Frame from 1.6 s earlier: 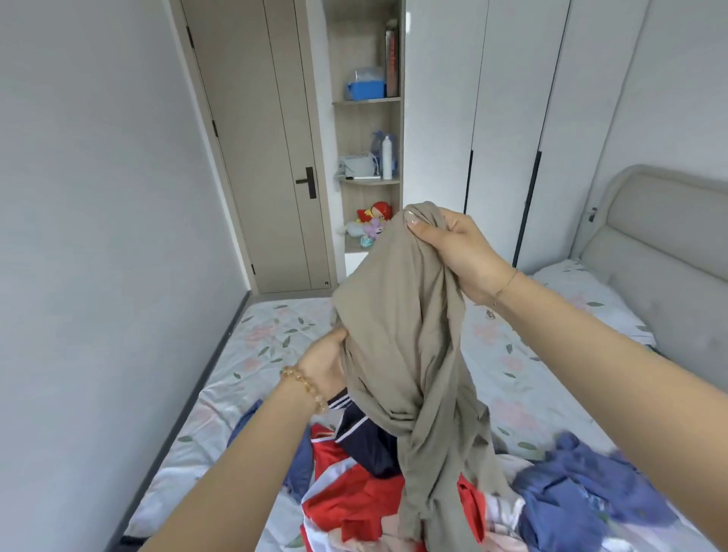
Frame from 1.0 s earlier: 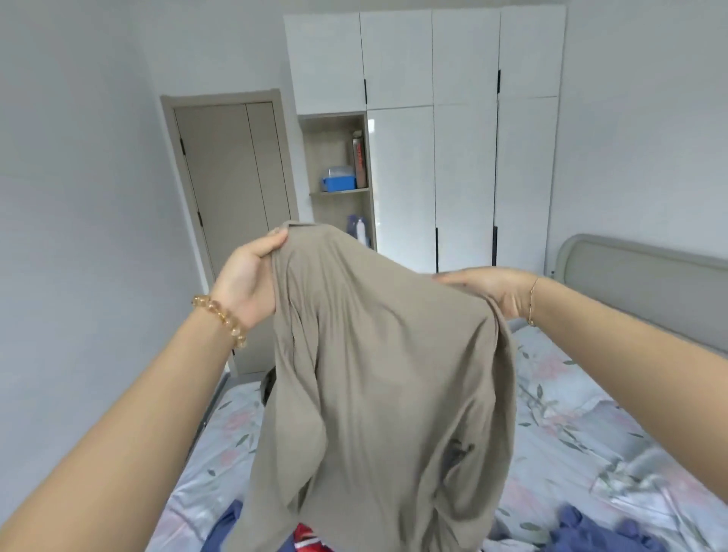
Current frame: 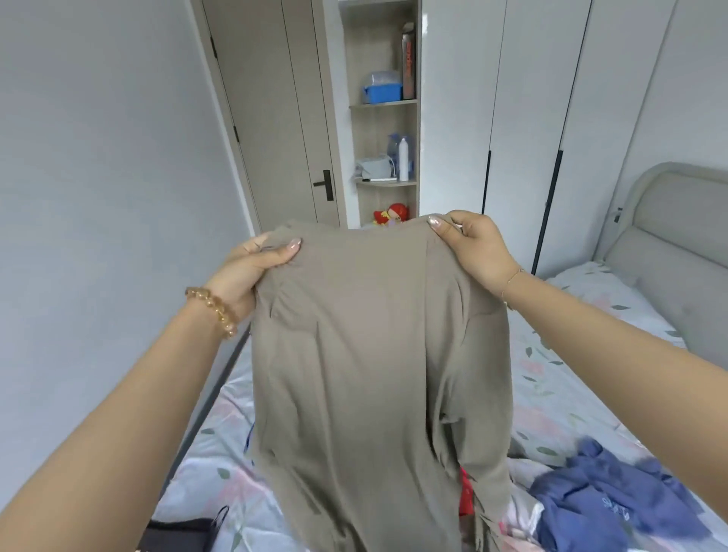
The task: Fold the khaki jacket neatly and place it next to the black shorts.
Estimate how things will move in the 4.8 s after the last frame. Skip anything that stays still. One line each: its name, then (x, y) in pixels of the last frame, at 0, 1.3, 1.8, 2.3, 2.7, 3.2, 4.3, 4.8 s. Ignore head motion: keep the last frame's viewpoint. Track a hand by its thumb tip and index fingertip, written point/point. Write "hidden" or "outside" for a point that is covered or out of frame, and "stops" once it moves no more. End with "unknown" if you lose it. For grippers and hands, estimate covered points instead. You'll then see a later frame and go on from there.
khaki hooded jacket: (375, 381) outside stops
red and white garment: (465, 492) (465, 492) (426, 445) (411, 428) (404, 435) (433, 384) (407, 398) (409, 415)
peach garment: (392, 532) (392, 532) (429, 417) (443, 373) (425, 392) (455, 354) (429, 365) (429, 365)
cream garment: (511, 517) (511, 517) (475, 423) (462, 387) (453, 395) (474, 362) (455, 369) (455, 369)
gray drawstring garment: hidden (482, 445) (506, 427) (524, 414) (516, 412) stops
left hand: (301, 249)/(305, 242) outside unknown
right hand: (432, 218)/(435, 245) outside unknown

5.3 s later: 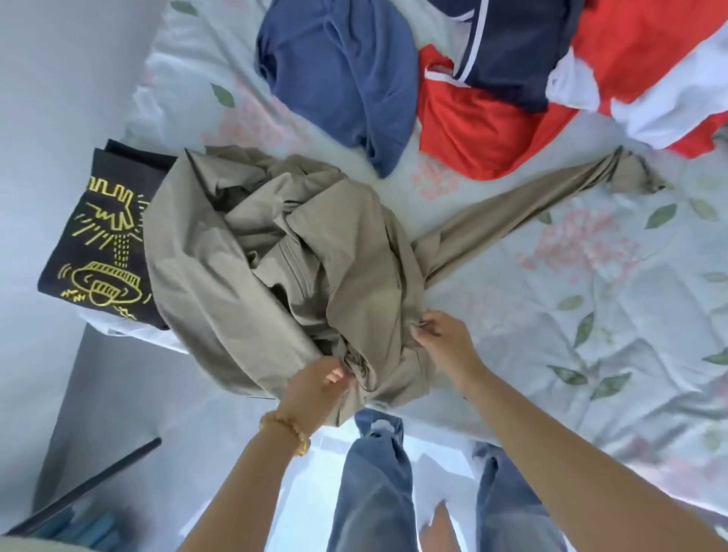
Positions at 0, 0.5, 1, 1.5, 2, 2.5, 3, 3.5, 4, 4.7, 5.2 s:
khaki hooded jacket: (290, 279) (347, 268) (340, 276) (367, 293) (420, 321) outside hidden hidden hidden hidden hidden
left hand: (353, 376)/(351, 381) (441, 388)/(434, 398) (407, 334)/(395, 322) (475, 401)/(466, 408) (550, 327)/(500, 300) outside unknown
right hand: (410, 330)/(414, 325) (551, 326)/(535, 327) (460, 334)/(468, 341) (625, 408)/(615, 392) (580, 386)/(550, 382) unknown

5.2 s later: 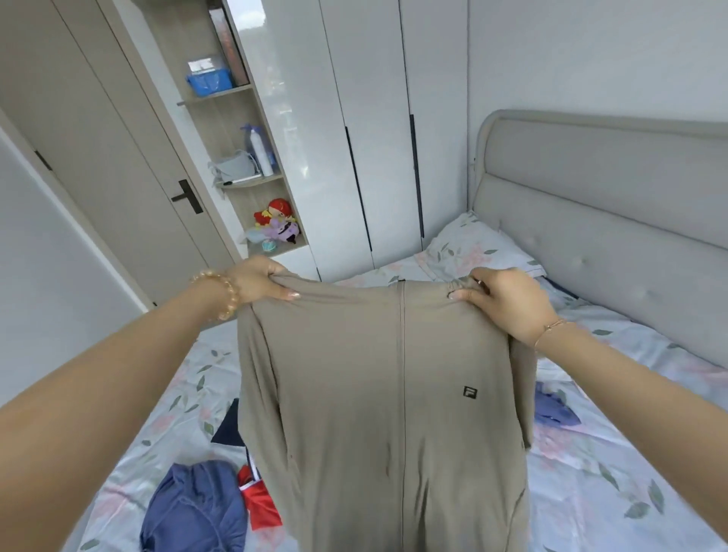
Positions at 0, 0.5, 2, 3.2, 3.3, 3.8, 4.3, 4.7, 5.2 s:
khaki hooded jacket: (392, 415) (490, 281) outside outside outside outside outside outside outside
left hand: (297, 301)/(297, 296) (383, 190)/(360, 204) outside outside outside outside outside outside outside
right hand: (453, 292)/(488, 297) (584, 167)/(630, 189) outside outside outside outside outside outside (469, 498)/(473, 503)

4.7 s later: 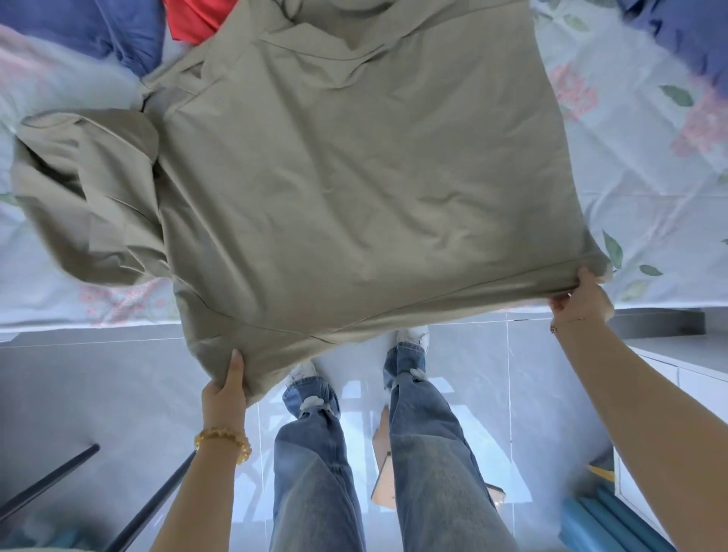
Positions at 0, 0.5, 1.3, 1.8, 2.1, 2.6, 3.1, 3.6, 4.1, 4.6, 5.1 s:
khaki hooded jacket: (347, 188) (332, 137) (356, 130) (331, 131) (310, 147) (273, 145) (279, 140) (266, 142) (267, 140) (278, 143) (294, 98)
left hand: (235, 348)/(248, 372) (186, 221)/(201, 219) (388, 215)/(367, 170) (251, 254)/(242, 242) (230, 284)/(182, 284) (178, 268)/(166, 293) (97, 218)/(47, 237) outside (81, 242)/(40, 226) (177, 218)/(179, 225) (351, 137)/(379, 172)
right hand: (572, 264)/(573, 277) (572, 130)/(573, 139) (509, 160)/(512, 129) (370, 276)/(378, 280) (295, 307)/(310, 319) (275, 147)/(290, 150) (227, 231)/(219, 195) (250, 281)/(230, 235) (299, 254)/(312, 224) (391, 209)/(394, 201) outside

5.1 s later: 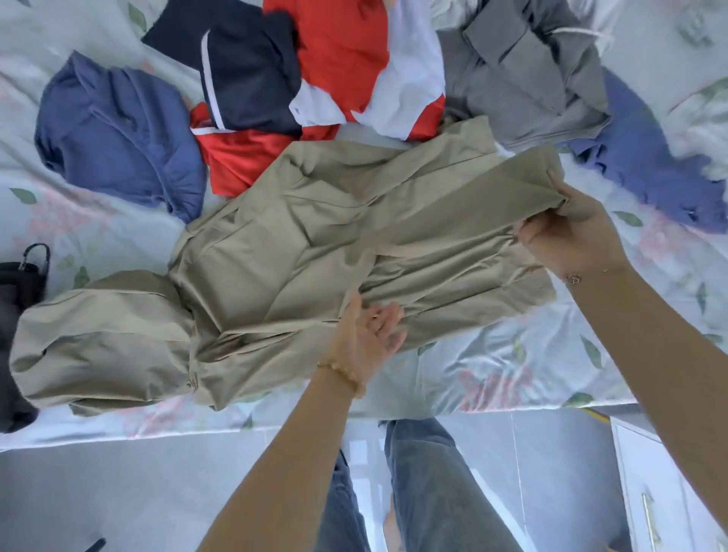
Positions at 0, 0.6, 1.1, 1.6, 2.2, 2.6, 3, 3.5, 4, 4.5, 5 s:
khaki hooded jacket: (318, 267) (348, 262) (343, 260) (345, 266) (350, 275) (350, 279) (340, 284) (372, 270) (380, 261) (355, 291) (359, 305)
left hand: (363, 287)/(386, 304) (335, 330)/(342, 323) (266, 322)/(268, 317) (258, 370)/(267, 379) (235, 385)/(244, 378) (244, 397)/(255, 398) (378, 336)/(373, 322) (390, 213)/(379, 183) (352, 204)/(350, 197) (375, 339)/(384, 327) (435, 309)/(428, 263)
right hand: (535, 184)/(533, 164) (564, 265)/(563, 258) (546, 277)/(539, 271) (516, 285)/(514, 294) (558, 303)/(547, 306) (480, 345)/(482, 344) (446, 339)/(454, 317) (491, 182)/(482, 151) (523, 166)/(522, 163) (566, 294)/(544, 282) (484, 269)/(482, 239)

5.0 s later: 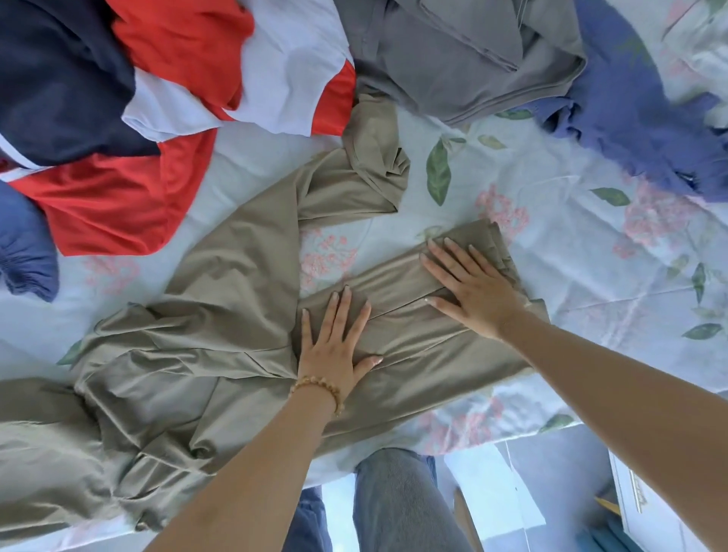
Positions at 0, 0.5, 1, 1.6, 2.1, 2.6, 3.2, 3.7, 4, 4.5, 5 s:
khaki hooded jacket: (279, 376) (261, 378) (237, 384) (211, 413) (211, 409) (188, 453) (249, 413) (231, 443) (249, 443) (257, 417) (252, 406)
left hand: (379, 353)/(362, 299) (222, 317)/(224, 292) (116, 367)/(92, 341) (67, 403)/(88, 398) (230, 473)/(238, 403) (257, 476)/(249, 478) (319, 468)/(319, 414) (289, 465)/(294, 478) (270, 411)/(263, 413) (262, 410)/(253, 407) (290, 404)/(284, 382)
right hand: (432, 296)/(427, 254) (308, 231)/(315, 223) (262, 272)/(267, 263) (334, 445)/(341, 430) (336, 301)/(357, 287) (449, 384)/(446, 385) (471, 344)/(482, 299) (539, 412)/(549, 406) (582, 376)/(591, 377) (591, 316)/(586, 305) (523, 332)/(530, 307)

